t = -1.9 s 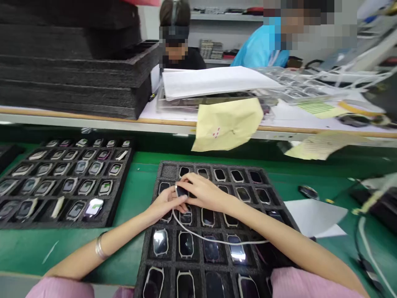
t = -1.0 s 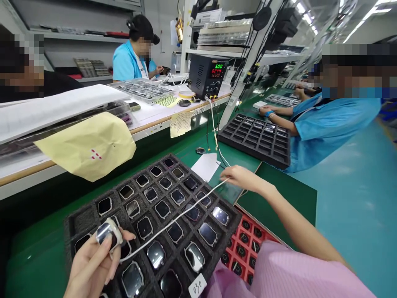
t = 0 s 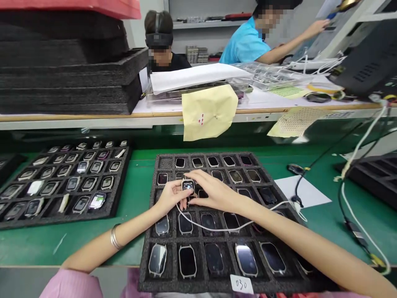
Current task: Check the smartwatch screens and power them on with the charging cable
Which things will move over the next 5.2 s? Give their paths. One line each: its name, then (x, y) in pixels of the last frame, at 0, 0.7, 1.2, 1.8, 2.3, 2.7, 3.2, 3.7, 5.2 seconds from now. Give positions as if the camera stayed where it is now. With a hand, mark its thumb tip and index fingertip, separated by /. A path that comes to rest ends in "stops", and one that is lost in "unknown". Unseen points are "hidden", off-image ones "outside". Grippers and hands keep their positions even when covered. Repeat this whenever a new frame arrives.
white charging cable with black puck: (226, 230) (220, 230) (219, 225) (218, 220) (221, 221) (221, 221) (220, 221) (220, 222) (220, 219)
silver smartwatch: (188, 186) (184, 168) (168, 161) stops
silver smartwatch: (180, 162) (180, 162) (183, 161) (189, 176) (189, 184) stops
left hand: (195, 190)/(192, 192) (196, 188)/(194, 183) (198, 190)/(193, 185) (197, 188)/(195, 180) (195, 182)/(194, 186) (194, 184)/(193, 187) (193, 183)/(192, 187) stops
right hand: (193, 201)/(185, 176) (180, 173)/(178, 164) (180, 165)/(178, 160) (190, 181)/(186, 171) (191, 190)/(185, 178) stops

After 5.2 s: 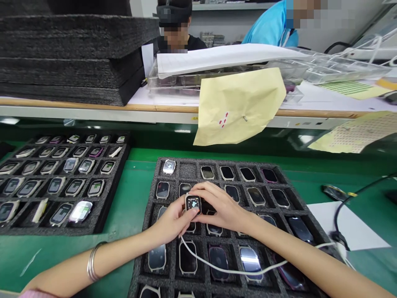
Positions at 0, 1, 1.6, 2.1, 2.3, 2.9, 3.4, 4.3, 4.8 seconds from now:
white charging cable with black puck: (239, 272) (247, 290) (298, 292) (249, 282) (250, 285) (247, 283) (250, 284) (258, 291) (258, 288)
silver smartwatch: (193, 204) (192, 173) stops
silver smartwatch: (207, 172) (212, 173) (210, 201) (204, 202) (205, 203) (203, 201) (204, 202) (210, 175) (210, 175)
silver smartwatch: (227, 172) (227, 172) (227, 172) (227, 172) (227, 172) (227, 172) (227, 172) (230, 175) (218, 194)
left hand: (200, 209)/(199, 204) (222, 213)/(213, 203) (218, 207)/(215, 201) (213, 207)/(210, 201) (213, 207)/(209, 204) (212, 206)/(210, 201) (216, 208)/(211, 201) (238, 210)/(227, 205) (232, 205)/(225, 193)
right hand: (196, 218)/(188, 196) (209, 179)/(206, 169) (211, 216)/(201, 193) (205, 213)/(198, 191) (206, 215)/(199, 192) (205, 212)/(199, 191) (206, 215)/(199, 194) (231, 183)/(227, 170) (222, 206)/(213, 189)

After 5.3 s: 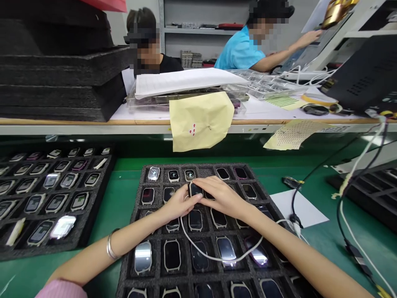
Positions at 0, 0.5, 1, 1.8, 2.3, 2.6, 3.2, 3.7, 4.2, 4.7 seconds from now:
white charging cable with black puck: (223, 261) (222, 252) (222, 255) (223, 256) (221, 264) (219, 266) (220, 260) (221, 258) (224, 266) (226, 274)
silver smartwatch: (196, 190) (198, 192) (195, 191) (195, 192) (193, 196) (191, 198) (192, 195) (197, 198) (210, 176) (210, 176)
silver smartwatch: (223, 173) (223, 173) (223, 173) (223, 173) (223, 173) (223, 173) (223, 173) (223, 173) (223, 173) (230, 177)
left hand: (203, 195)/(201, 189) (195, 183)/(197, 193) (195, 186)/(199, 191) (202, 194)/(200, 197) (198, 198)/(196, 200) (194, 201)/(195, 207) (198, 198)/(196, 200) (204, 206)/(203, 193) (204, 206)/(203, 199) (204, 213)/(204, 204)
right hand: (198, 199)/(191, 184) (200, 198)/(194, 184) (197, 199)/(191, 181) (219, 162)/(218, 163) (211, 171)/(208, 168) (195, 197)/(185, 188) (194, 206)/(187, 182) (200, 200)/(193, 183) (221, 180)/(214, 171) (223, 181)/(222, 171)

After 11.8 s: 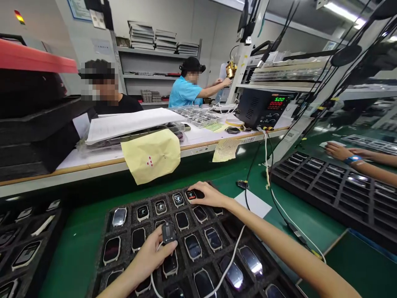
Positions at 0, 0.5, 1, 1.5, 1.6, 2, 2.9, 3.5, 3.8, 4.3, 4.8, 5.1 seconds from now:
white charging cable with black puck: (221, 281) (226, 277) (200, 297) (194, 291) (194, 290) (190, 288) (192, 289) (199, 297) (231, 266) (226, 277) outside (194, 293)
purple smartwatch: (209, 191) (210, 191) (188, 198) (162, 224) (161, 225) (162, 229) (164, 232) (209, 188) (208, 191) (206, 188) stops
silver smartwatch: (217, 209) (217, 209) (217, 209) (217, 209) (217, 209) (217, 209) (217, 209) (217, 209) (217, 209) (218, 205) (166, 229) (165, 227)
left hand: (177, 239)/(177, 228) (174, 237)/(173, 236) (175, 241)/(172, 233) (167, 228)/(168, 224) (168, 230)/(168, 225) (168, 233)/(168, 232) (168, 236)/(167, 234) (173, 238)/(172, 239) (173, 236)/(171, 241) (176, 242)/(174, 234) (174, 245)/(171, 228) (170, 235)/(170, 229)
right hand: (191, 201)/(187, 188) (212, 195)/(203, 188) (189, 206)/(185, 193) (166, 234)/(156, 222) (166, 235)/(155, 223) (166, 239)/(155, 225) (164, 247)/(155, 225) (205, 192)/(203, 184) (210, 196)/(206, 187) (220, 216)/(213, 203) (166, 241)/(160, 224) (165, 238)/(159, 223)

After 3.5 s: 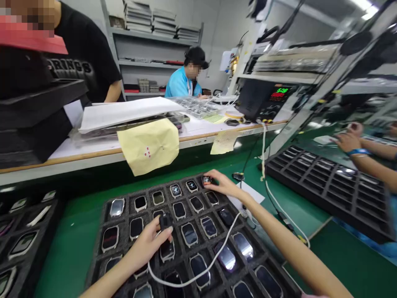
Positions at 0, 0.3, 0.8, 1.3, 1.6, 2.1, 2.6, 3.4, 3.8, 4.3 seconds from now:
white charging cable with black puck: (195, 279) (226, 251) (221, 261) (193, 281) (191, 276) (186, 273) (188, 271) (193, 280) (208, 272) (194, 278)
silver smartwatch: (212, 198) (212, 198) (214, 196) (164, 219) (163, 217) (161, 221) (160, 221) (215, 195) hidden hidden
left hand: (171, 227)/(170, 228) (171, 225)/(169, 230) (174, 230)/(172, 223) (172, 234)/(169, 217) (169, 224)/(168, 219) (165, 227)/(165, 225) (165, 226)/(163, 226) (171, 235)/(171, 228) stops
right hand: (203, 184)/(201, 176) (207, 188)/(203, 179) (216, 206)/(210, 195) (164, 230)/(159, 214) (164, 227)/(158, 213) (161, 233)/(156, 216) (160, 235)/(154, 217) (212, 202)/(208, 193) (200, 211)/(189, 202) (196, 207)/(191, 198)

